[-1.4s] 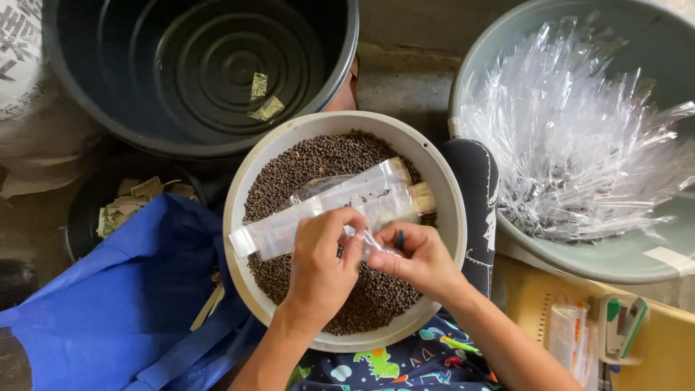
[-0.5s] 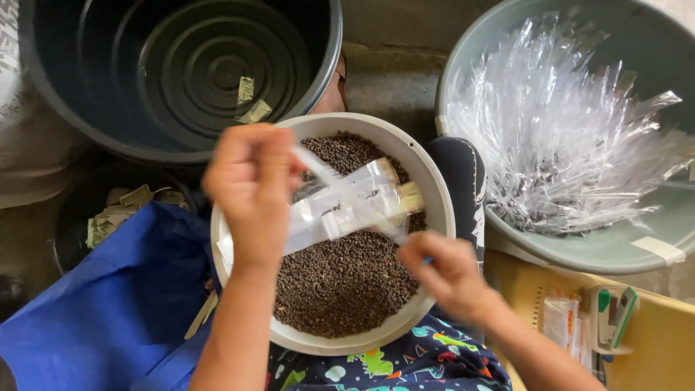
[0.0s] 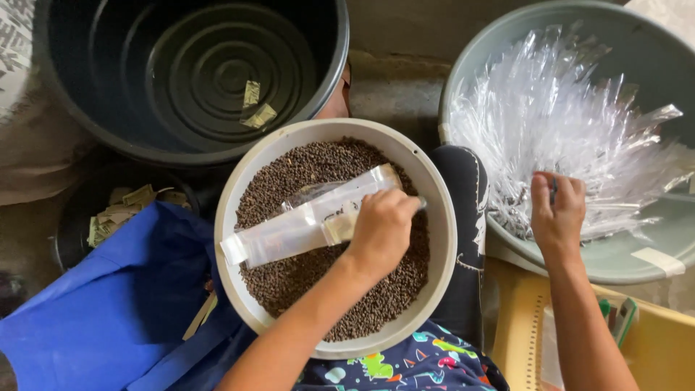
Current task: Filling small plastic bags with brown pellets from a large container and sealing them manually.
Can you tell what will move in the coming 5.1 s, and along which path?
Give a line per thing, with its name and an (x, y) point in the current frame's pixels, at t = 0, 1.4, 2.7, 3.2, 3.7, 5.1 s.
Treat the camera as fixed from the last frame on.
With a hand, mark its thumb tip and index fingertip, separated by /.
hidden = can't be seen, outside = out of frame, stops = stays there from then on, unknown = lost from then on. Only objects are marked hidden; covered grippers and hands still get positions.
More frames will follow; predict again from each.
small dark blue spoon: (553, 190) (357, 261) (446, 222) (544, 203) (550, 203) (395, 266)
narrow clear plastic bag: hidden (258, 323) (388, 231) (419, 218) (428, 218) (363, 265)
left hand: (407, 206)/(422, 199) (255, 349)/(187, 341) (399, 269)/(397, 243) (357, 235)/(356, 234) (389, 247)/(397, 248) (356, 245)/(354, 262)
right hand: (537, 181)/(538, 174) (348, 258)/(348, 264) (433, 225)/(413, 215) (500, 201)/(499, 200) (511, 194)/(513, 188) (377, 262)/(368, 260)

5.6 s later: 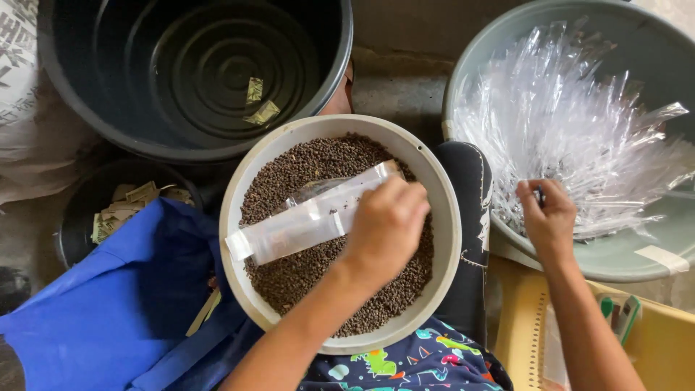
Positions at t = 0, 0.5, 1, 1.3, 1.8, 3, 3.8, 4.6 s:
small dark blue spoon: (540, 197) (465, 226) (360, 234) (380, 226) hidden hidden (408, 232) (549, 188)
narrow clear plastic bag: hidden (372, 215) (301, 304) (316, 280) (353, 235) (351, 276) (375, 237) hidden
left hand: (423, 201)/(428, 196) (400, 209)/(403, 196) (316, 366)/(247, 346) (356, 291)/(331, 279) (372, 239)/(342, 210) (347, 231)/(345, 206) (377, 225)/(372, 218) (403, 177)/(407, 179)
right hand: (521, 186)/(520, 189) (486, 192)/(463, 199) (355, 247)/(359, 255) (381, 203)/(375, 227) (360, 263)/(359, 253) (359, 305)/(362, 301) (389, 243)/(388, 253) (531, 181)/(526, 184)

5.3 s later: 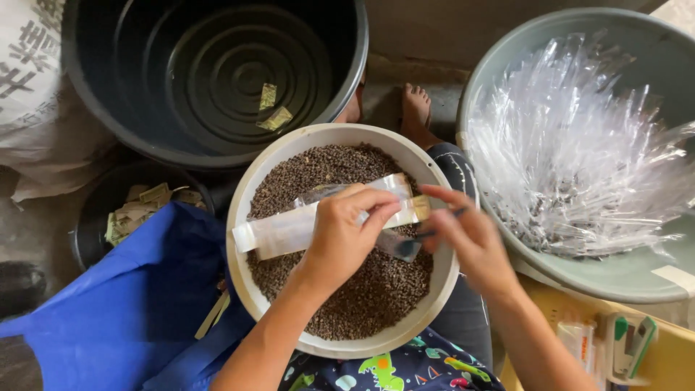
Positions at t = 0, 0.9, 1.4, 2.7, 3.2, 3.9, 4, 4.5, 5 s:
small dark blue spoon: (426, 235) (410, 236) (408, 247) (420, 218) (420, 248) (570, 202) (557, 204) (481, 216) (383, 231)
narrow clear plastic bag: (375, 215) (382, 262) (369, 229) (388, 226) (381, 269) hidden hidden hidden hidden
narrow clear plastic bag: hidden hidden hidden hidden hidden hidden hidden (369, 235) (350, 283)
left hand: (401, 207)/(402, 208) (399, 289)/(377, 249) (416, 274)/(392, 211) (380, 238)/(388, 237) (386, 253)/(383, 243) (425, 197)/(426, 207) (418, 218)/(425, 207) (417, 234)/(426, 219) (368, 296)/(346, 286)
right hand: (437, 213)/(426, 186) (413, 223)/(404, 236) (381, 255)/(378, 245) (396, 216)/(409, 211) (403, 247)/(399, 260) (554, 194)/(561, 195) (566, 196)/(579, 187) (391, 238)/(382, 235) (386, 211)/(380, 233)

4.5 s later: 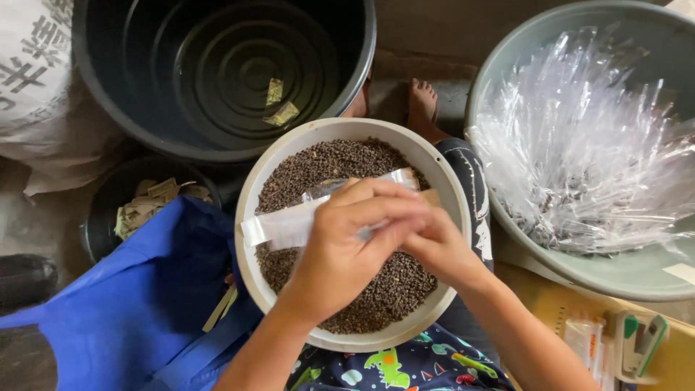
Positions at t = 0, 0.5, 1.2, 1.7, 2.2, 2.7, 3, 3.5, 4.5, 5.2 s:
small dark blue spoon: (482, 212) (384, 228) (395, 263) (405, 294) (440, 269) (470, 249) (486, 238) (526, 214) (410, 237) (491, 201)
narrow clear plastic bag: (371, 230) (352, 279) (370, 242) (367, 251) (372, 232) (392, 238) (438, 198) hidden hidden hidden
narrow clear plastic bag: hidden hidden hidden hidden hidden hidden hidden (427, 204) (375, 277) (417, 234)
left hand: (419, 229)/(428, 214) (370, 292)/(349, 282) (414, 253)/(391, 231) (352, 203)/(357, 186) (372, 225)/(371, 211) (395, 236)/(396, 243) (366, 129)/(367, 122) (426, 205)/(433, 197) (399, 291)/(377, 258) (391, 255)/(398, 275)
right hand: (392, 234)/(384, 231) (387, 207)/(381, 229) (379, 251)/(371, 229) (405, 289)/(375, 276) (380, 246)/(378, 245) (400, 237)/(393, 224) (461, 220)/(462, 226) (553, 186)/(518, 198) (412, 224)/(406, 240) (463, 201)/(465, 190)

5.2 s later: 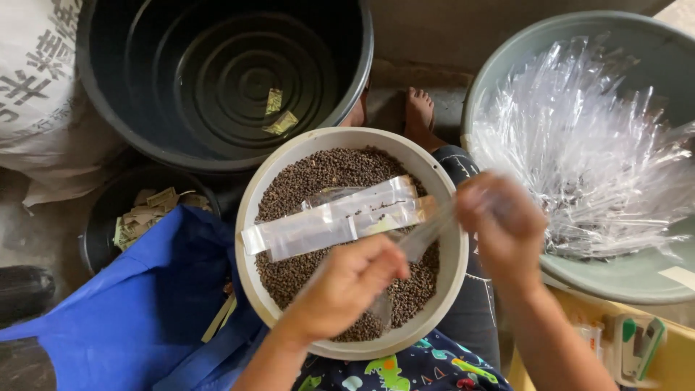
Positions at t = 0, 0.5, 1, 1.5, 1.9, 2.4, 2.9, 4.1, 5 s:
small dark blue spoon: (494, 204) (418, 264) (408, 223) (417, 232) (435, 270) hidden hidden (519, 176) (419, 297)
narrow clear plastic bag: (421, 237) (385, 241) (379, 232) (382, 243) (351, 198) hidden hidden hidden hidden
narrow clear plastic bag: hidden hidden hidden hidden hidden hidden hidden (430, 213) (389, 271)
left hand: (397, 257)/(404, 277) (368, 247)/(376, 220) (369, 222)/(374, 210) (381, 246)/(391, 239) (288, 132)/(300, 149) (424, 216)/(431, 210) (416, 268)/(416, 260) (391, 239)/(397, 261) (390, 226)/(395, 204)
right hand: (466, 204)/(468, 194) (400, 275)/(397, 268) (386, 231)/(384, 234) (389, 239)/(392, 247) (409, 259)/(407, 266) (568, 196)/(592, 182) (375, 256)/(371, 243) (488, 170)/(485, 172) (411, 297)/(390, 290)

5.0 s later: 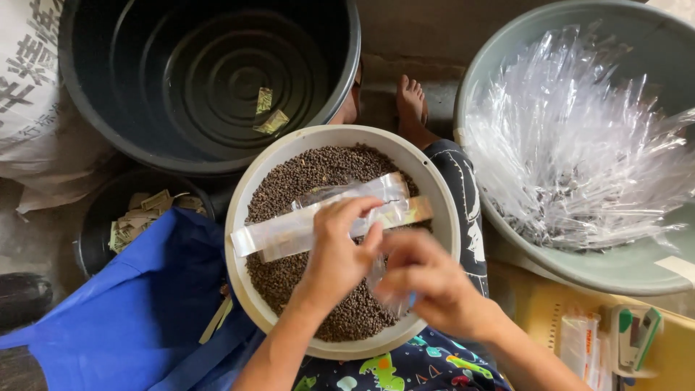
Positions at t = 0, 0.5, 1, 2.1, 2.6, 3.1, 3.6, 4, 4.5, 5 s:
small dark blue spoon: (410, 298) hidden hidden hidden (362, 246) (420, 226) (504, 196) (415, 282) (422, 263) (428, 246)
narrow clear plastic bag: (380, 272) (374, 233) (385, 248) hidden hidden hidden hidden hidden hidden hidden
narrow clear plastic bag: hidden hidden hidden (371, 232) (316, 290) (375, 233) (424, 221) (374, 246) (389, 248) (391, 253)
left hand: (380, 226)/(385, 203) (375, 224)/(379, 215) (387, 223)/(389, 224) (403, 226)/(416, 210) (343, 302)/(305, 290) (385, 253)/(362, 224) (382, 259)/(391, 277) (363, 243)/(374, 216) (385, 247)/(386, 236) (381, 252)/(382, 244)
right hand: (403, 298)/(381, 291) (368, 259)/(372, 250) (395, 236)/(388, 230) (393, 233)/(382, 218) (362, 227)/(361, 248) (418, 231)/(398, 218) (470, 191)/(468, 194) (384, 290)/(382, 288) (400, 237)/(397, 231) (412, 259)/(411, 272)

